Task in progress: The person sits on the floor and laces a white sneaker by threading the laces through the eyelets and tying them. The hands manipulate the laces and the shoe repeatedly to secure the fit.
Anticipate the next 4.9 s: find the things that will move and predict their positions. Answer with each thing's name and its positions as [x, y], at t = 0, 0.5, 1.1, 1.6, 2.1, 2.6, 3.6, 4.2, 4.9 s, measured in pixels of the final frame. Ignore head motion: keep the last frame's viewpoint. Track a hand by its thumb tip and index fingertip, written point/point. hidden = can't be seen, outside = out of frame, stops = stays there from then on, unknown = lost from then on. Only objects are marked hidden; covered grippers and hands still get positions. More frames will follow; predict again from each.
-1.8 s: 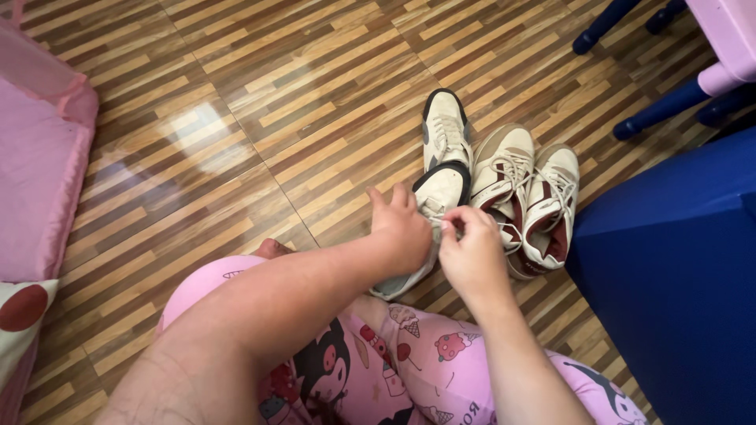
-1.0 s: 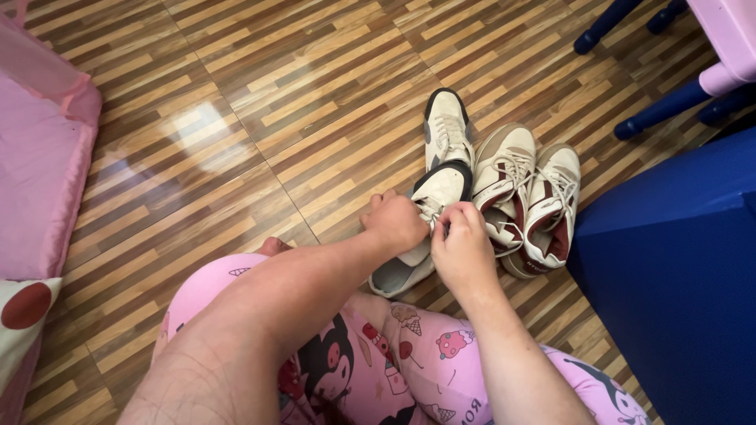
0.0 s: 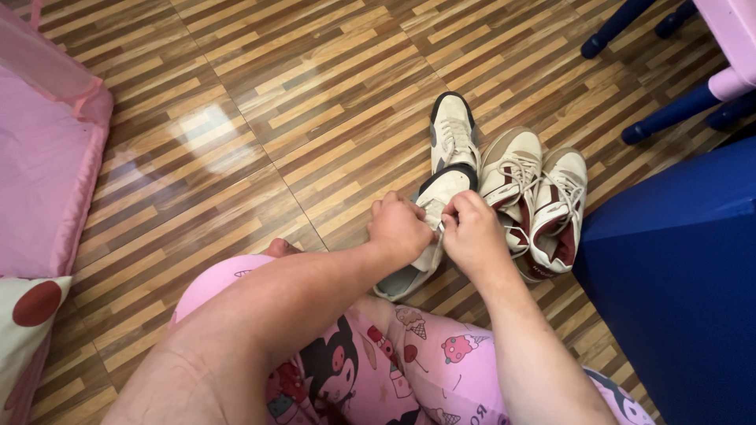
left hand: [433, 234]/[424, 221] [432, 239]/[424, 219] [412, 216]/[423, 214] [417, 214]/[426, 213] [423, 216]/[429, 213] [423, 217]/[430, 213] [420, 225]/[424, 220] [416, 215]/[423, 216] [424, 206]/[415, 207]
right hand: [446, 217]/[450, 214] [438, 216]/[431, 204] [439, 214]/[436, 211] [441, 211]/[439, 206] [445, 212]/[444, 206] [449, 213]/[447, 207] [438, 223]/[440, 220] [443, 220]/[447, 217] [438, 219]/[435, 214]

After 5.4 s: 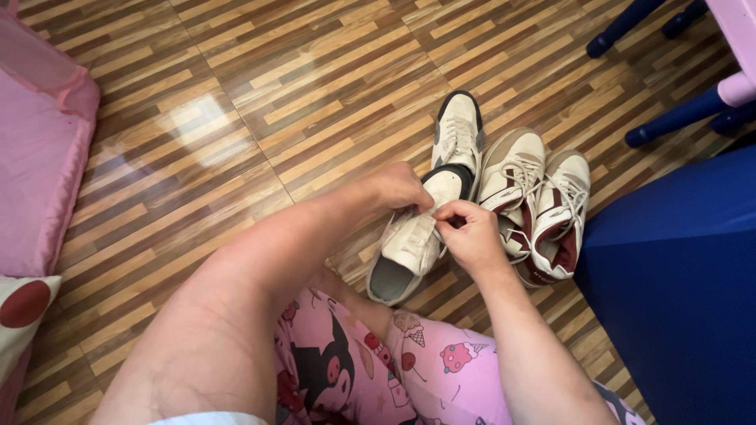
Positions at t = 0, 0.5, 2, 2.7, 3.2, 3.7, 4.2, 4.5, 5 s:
white shoelace: [429, 217] [412, 206] [426, 213] [424, 214] [425, 212] [423, 210] [435, 205] [434, 207] [440, 205]
left hand: [423, 207]/[414, 207] [355, 135]/[350, 139] [401, 212]/[394, 207] [376, 186]/[376, 190] [397, 194]/[388, 196] [394, 199]/[377, 195] [403, 172]/[404, 171] [428, 185]/[426, 176] [419, 210]/[443, 187]
right hand: [437, 221]/[436, 216] [438, 237]/[441, 211] [448, 223]/[450, 230] [452, 230]/[455, 232] [443, 234]/[450, 236] [437, 222]/[442, 216] [460, 198]/[453, 200] [452, 200]/[442, 201] [464, 193]/[455, 193]

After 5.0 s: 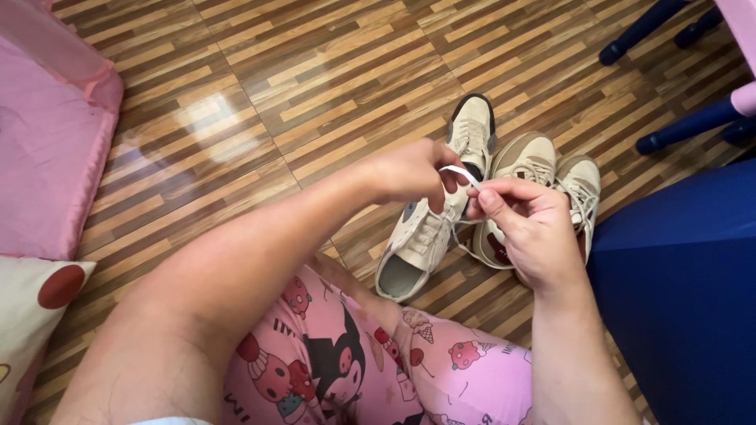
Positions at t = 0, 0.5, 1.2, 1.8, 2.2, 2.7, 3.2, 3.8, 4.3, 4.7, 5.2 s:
white shoelace: [456, 205] [458, 211] [457, 217] [454, 219] [441, 212] [427, 212] [427, 214] [425, 212] [425, 212] [424, 216] [407, 211]
left hand: [434, 209]/[459, 188] [440, 228]/[451, 212] [405, 222]/[404, 219] [406, 221]/[405, 215] [405, 222]/[405, 218] [400, 218]/[404, 215] [401, 220]/[406, 215] [402, 221]/[410, 216] [408, 222]/[411, 216] [411, 200]/[410, 206] [269, 93]/[281, 101]
right hand: [482, 193]/[473, 193] [472, 197]/[470, 188] [495, 210]/[492, 205] [482, 231]/[480, 234] [451, 215]/[452, 211] [425, 218]/[430, 217] [426, 221]/[429, 219] [426, 223]/[432, 212] [423, 220]/[433, 211] [419, 226]/[433, 205] [443, 246]/[429, 197]

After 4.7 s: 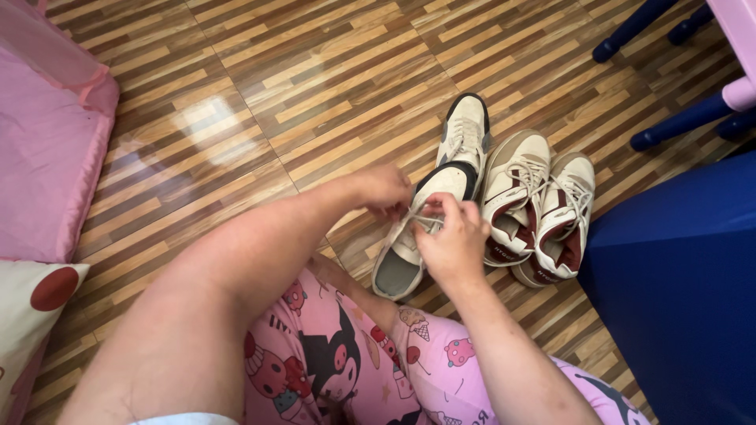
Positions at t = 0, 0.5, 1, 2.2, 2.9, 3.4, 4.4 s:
white shoelace: [419, 216] [403, 211] [400, 215] [424, 214] [427, 211] [435, 220] [440, 229]
left hand: [407, 200]/[406, 206] [264, 95]/[276, 103] [361, 190]/[366, 174] [394, 208]/[398, 208] [407, 213]/[410, 212] [417, 201]/[426, 198] [442, 218]/[429, 227]
right hand: [414, 226]/[428, 205] [439, 246]/[424, 197] [430, 232]/[424, 201] [444, 232]/[436, 215] [442, 225]/[447, 225] [440, 240]/[445, 240] [440, 243]/[449, 234]

